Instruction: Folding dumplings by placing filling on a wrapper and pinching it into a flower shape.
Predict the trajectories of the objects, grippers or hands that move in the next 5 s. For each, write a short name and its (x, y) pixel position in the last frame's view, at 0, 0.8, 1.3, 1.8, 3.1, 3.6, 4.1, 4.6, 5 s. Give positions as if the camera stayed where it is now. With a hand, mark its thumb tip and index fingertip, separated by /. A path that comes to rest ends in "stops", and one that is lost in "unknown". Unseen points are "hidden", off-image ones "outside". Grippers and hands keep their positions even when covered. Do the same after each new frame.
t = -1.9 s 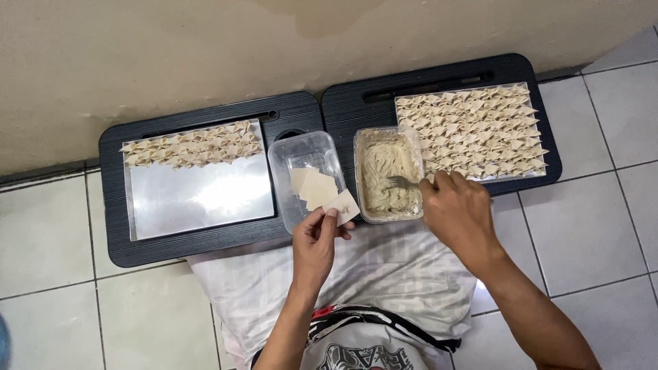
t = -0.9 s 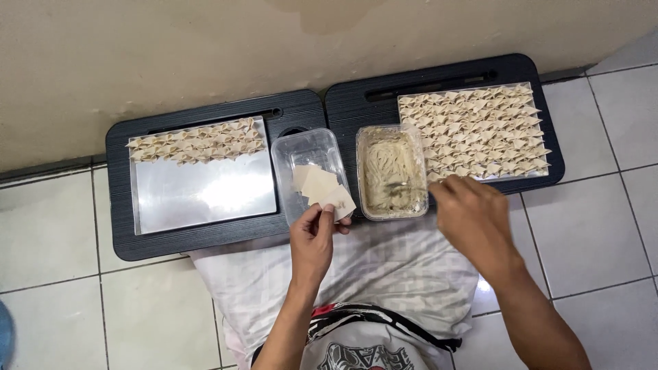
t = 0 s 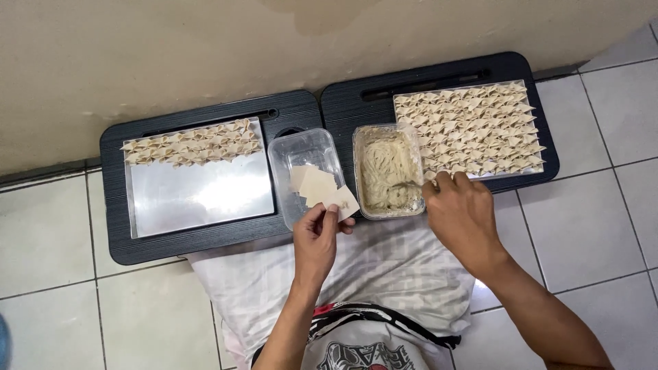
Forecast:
metal fork: (419, 185) (414, 196) (405, 201) (406, 208) (414, 206) (408, 214) (406, 205) (422, 196) (424, 203)
dumpling wrapper: (341, 203) (347, 204) (344, 202) (346, 202) (348, 200) (350, 203) (350, 202) (343, 202) (352, 216)
left hand: (333, 208)/(346, 206) (340, 209)/(353, 214) (335, 208)/(348, 207) (342, 209)/(353, 218) (341, 210)/(357, 215) (346, 211)/(358, 223) (343, 210)/(352, 227) (334, 207)/(347, 201) (336, 215)/(352, 211)
right hand: (439, 191)/(432, 193) (439, 201)/(427, 190) (426, 201)/(411, 201) (442, 211)/(419, 207) (457, 220)/(423, 203) (452, 225)/(422, 213) (456, 223)/(431, 205) (442, 204)/(428, 195) (401, 213)/(388, 199)

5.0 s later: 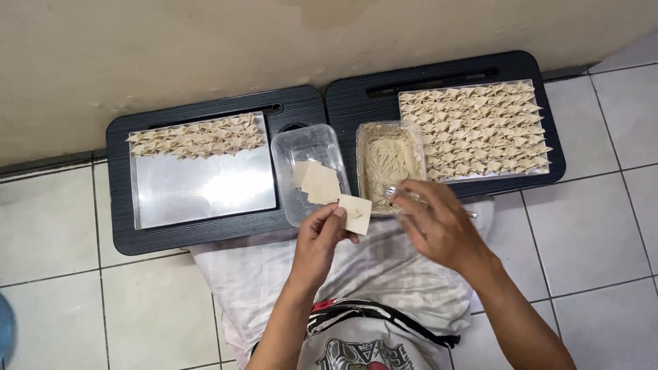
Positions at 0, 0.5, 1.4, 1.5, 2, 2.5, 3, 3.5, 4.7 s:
dumpling wrapper: (355, 214) (364, 224) (356, 214) stops
left hand: (339, 213)/(355, 209) (352, 218)/(367, 216) (363, 222)/(363, 211) (364, 221)/(364, 211) (363, 219)/(364, 213) (361, 218)/(363, 213) (373, 220)/(371, 220) (364, 216)/(362, 231) (371, 220)/(370, 224)
right hand: (405, 212)/(391, 198) (383, 228)/(375, 229) (370, 213)/(368, 216) (371, 213)/(368, 213) (369, 207)/(365, 209) (368, 205)/(364, 201) (369, 207)/(368, 203) (370, 209)/(366, 208) (373, 209)/(369, 203)

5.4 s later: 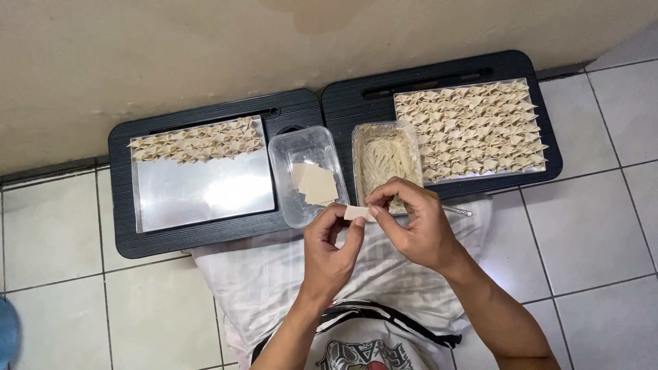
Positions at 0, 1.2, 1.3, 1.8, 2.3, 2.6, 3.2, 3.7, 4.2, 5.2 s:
dumpling wrapper: (359, 214) (356, 215) (357, 215) (357, 214) (355, 213) (356, 212) (361, 210) (365, 220) (365, 225) (368, 235)
left hand: (363, 218)/(363, 225) (367, 218)/(368, 224) (368, 218)/(367, 225) (361, 216)/(364, 232) (373, 217)/(369, 227) (373, 218)/(371, 227) (357, 221)/(347, 218) (361, 237)/(360, 228) (362, 241)/(368, 231) (360, 245)/(359, 239)
right hand: (372, 208)/(367, 204) (369, 210)/(366, 206) (369, 210)/(366, 206) (372, 207)/(367, 204) (370, 207)/(366, 205) (371, 208)/(368, 205) (375, 205)/(367, 200) (378, 216)/(374, 207) (379, 220)/(374, 206) (376, 236)/(368, 224)

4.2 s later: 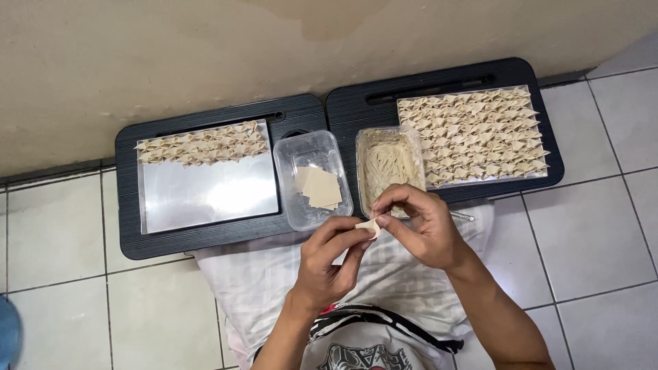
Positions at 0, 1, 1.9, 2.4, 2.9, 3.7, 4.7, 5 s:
dumpling wrapper: (369, 227) (372, 238) (369, 223) (356, 214) (353, 214) (348, 218) (346, 226) (345, 228)
left hand: (365, 243)/(372, 234) (363, 248)/(364, 241) (378, 244)/(361, 229) (355, 227)/(349, 222) (352, 226)/(345, 220) (349, 229)/(341, 221) (351, 233)/(342, 233) (352, 236)/(341, 236)
right hand: (382, 222)/(378, 209) (379, 239)/(372, 226) (378, 224)/(376, 211) (370, 226)/(388, 194) (365, 230)/(369, 223) (359, 232)/(357, 227) (365, 230)/(356, 229) (364, 231)/(352, 236)

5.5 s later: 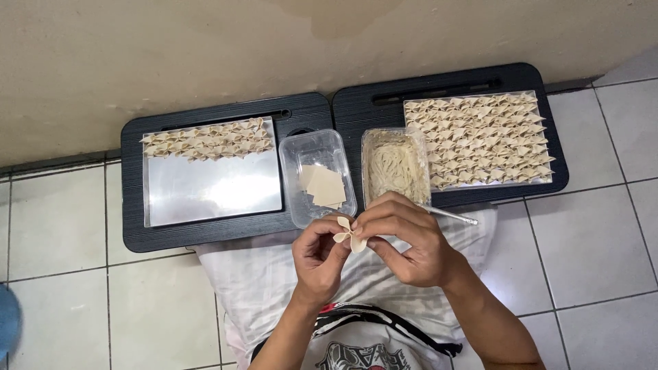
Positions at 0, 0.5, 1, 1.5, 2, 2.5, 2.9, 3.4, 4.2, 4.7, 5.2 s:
dumpling wrapper: (351, 234) (355, 236) (358, 241) (361, 248) (359, 250) (358, 251) (359, 252) (359, 251) (357, 254) (341, 242) (304, 228)
left hand: (354, 239)/(346, 239) (355, 240)/(350, 238) (355, 245)/(353, 241) (358, 252)/(356, 246) (356, 252)/(352, 246) (355, 254)/(352, 245) (356, 256)/(353, 247) (355, 254)/(352, 247) (352, 258)/(348, 248) (336, 239)/(339, 238) (297, 234)/(302, 210)
right hand: (363, 238)/(355, 238) (362, 235)/(358, 229) (371, 246)/(371, 225) (373, 250)/(377, 235) (367, 253)/(379, 235) (368, 252)/(382, 235) (366, 254)/(376, 238) (365, 251)/(379, 237) (365, 256)/(377, 247) (345, 231)/(336, 232) (316, 220)/(311, 219)

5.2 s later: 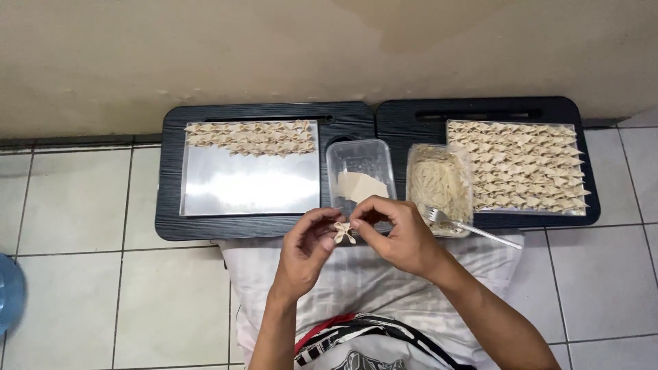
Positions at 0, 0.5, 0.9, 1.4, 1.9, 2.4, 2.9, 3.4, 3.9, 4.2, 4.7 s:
dumpling wrapper: (344, 231) (261, 178) (225, 148) (236, 147) (245, 147) (234, 149) stops
left hand: (336, 236)/(340, 213) (277, 216)/(282, 208) (276, 218)/(280, 212) (276, 217)/(281, 211) (282, 218)/(287, 212) (286, 220)/(292, 214) (318, 225)/(319, 218) (390, 229)/(386, 212) (386, 223)/(385, 209) (384, 221)/(382, 205) (388, 222)/(387, 204)
right hand: (357, 225)/(352, 223) (272, 171)/(276, 170) (229, 138)/(231, 140) (242, 148)/(243, 141) (247, 146)/(248, 137) (259, 154)/(252, 132) (369, 194)/(360, 171) (400, 214)/(389, 185) (399, 207)/(385, 192) (402, 210)/(386, 194) (400, 203)/(391, 193)

